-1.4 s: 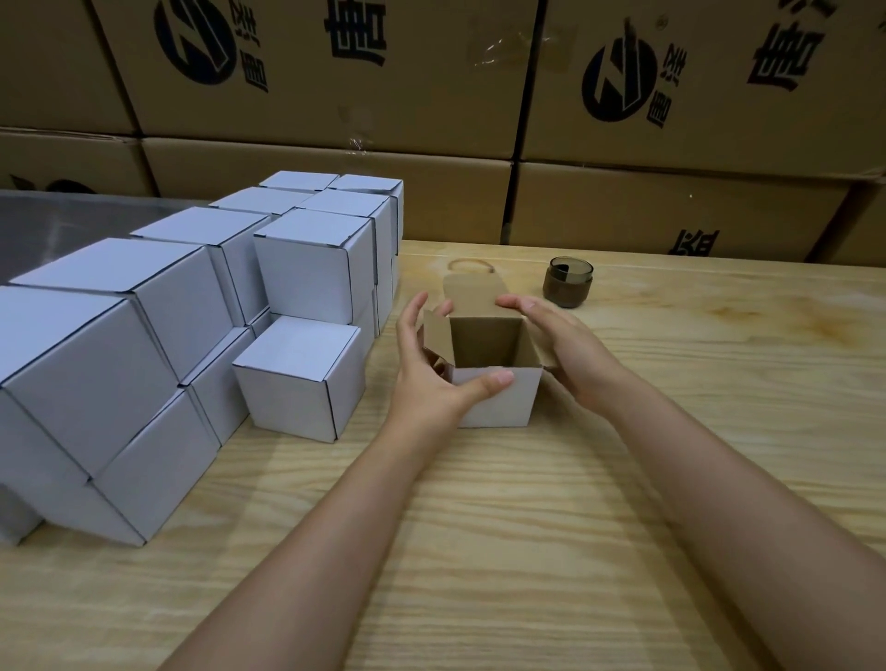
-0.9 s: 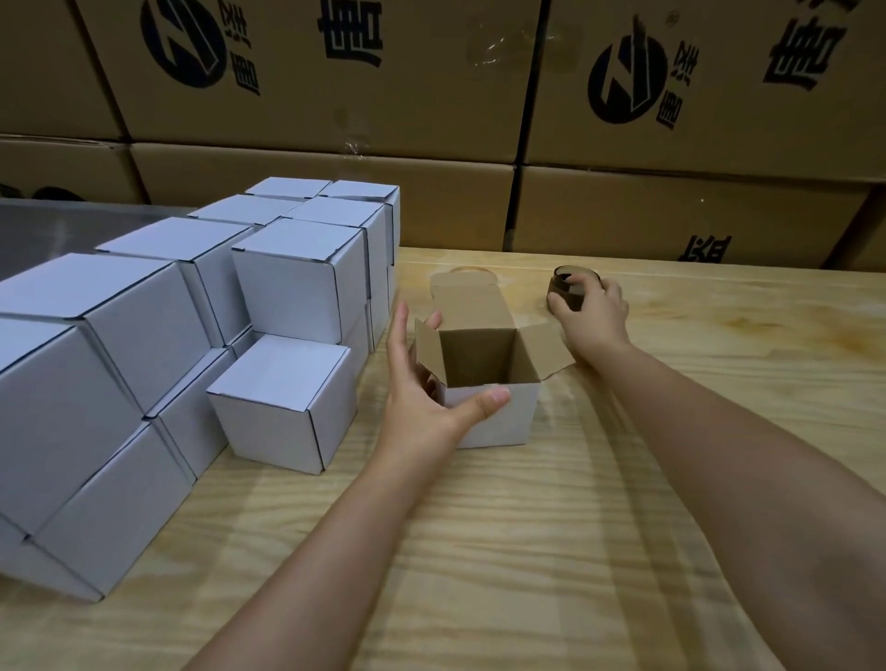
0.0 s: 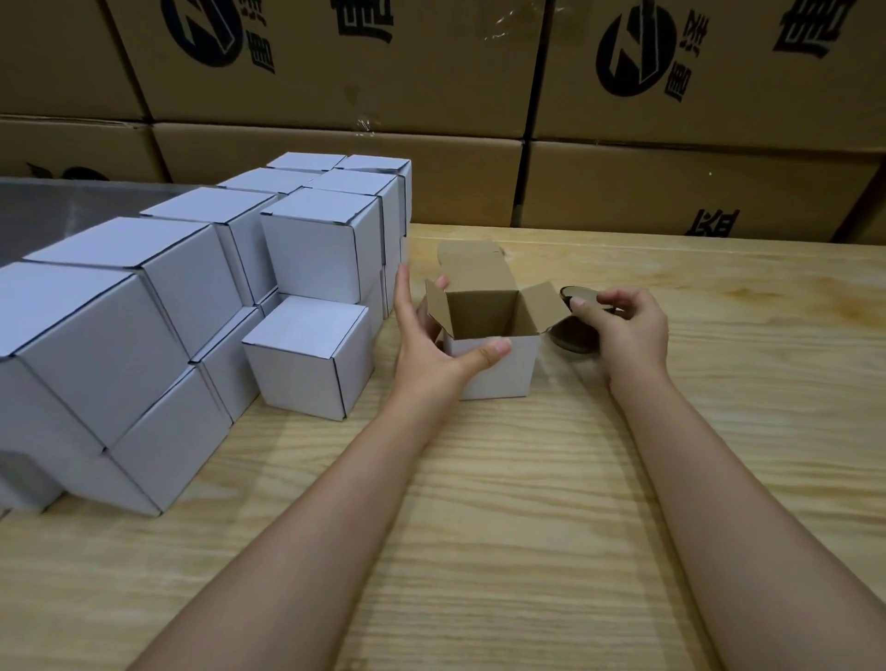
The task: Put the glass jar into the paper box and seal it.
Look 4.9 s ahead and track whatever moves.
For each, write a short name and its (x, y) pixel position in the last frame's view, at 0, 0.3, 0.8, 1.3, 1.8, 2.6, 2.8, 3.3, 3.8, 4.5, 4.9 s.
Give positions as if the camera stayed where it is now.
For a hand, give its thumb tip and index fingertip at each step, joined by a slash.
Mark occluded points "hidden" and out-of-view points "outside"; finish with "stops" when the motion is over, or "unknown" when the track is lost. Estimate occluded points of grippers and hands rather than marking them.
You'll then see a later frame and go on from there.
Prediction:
small dark glass jar: (579, 321) (590, 275) (487, 292) (477, 323) (493, 328) hidden hidden hidden hidden hidden hidden
left hand: (505, 349)/(408, 261) (502, 346)/(409, 261) (507, 352)/(412, 265) (508, 351)/(417, 262) (478, 311)/(450, 272) (455, 320)/(442, 278) (455, 326)/(462, 279) (460, 310)/(455, 294) (437, 293)/(466, 294) (494, 336)/(466, 296) (478, 338)/(465, 301)
right hand: (572, 296)/(599, 294) (603, 247)/(621, 240) (488, 277)/(508, 281) (482, 320)/(501, 348) (589, 289)/(545, 280) (497, 311)/(496, 271) (497, 309)/(493, 279) (499, 321)/(486, 306) (504, 328)/(497, 314) (501, 335)/(497, 318) (505, 329)/(494, 326)

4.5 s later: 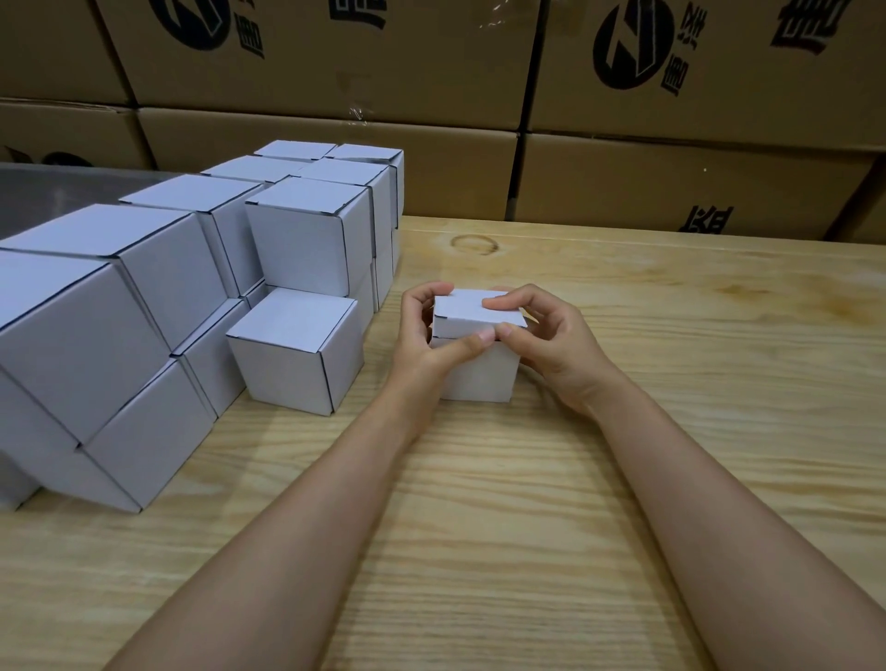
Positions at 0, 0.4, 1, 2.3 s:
small white paper box: (479, 349) (475, 349) (477, 349) (265, 274)
left hand: (484, 331)/(457, 290) (468, 333)/(456, 295) (468, 384)/(439, 328) (494, 503)/(494, 447)
right hand: (491, 331)/(488, 313) (496, 324)/(485, 321) (479, 368)/(517, 294) (266, 303)/(349, 227)

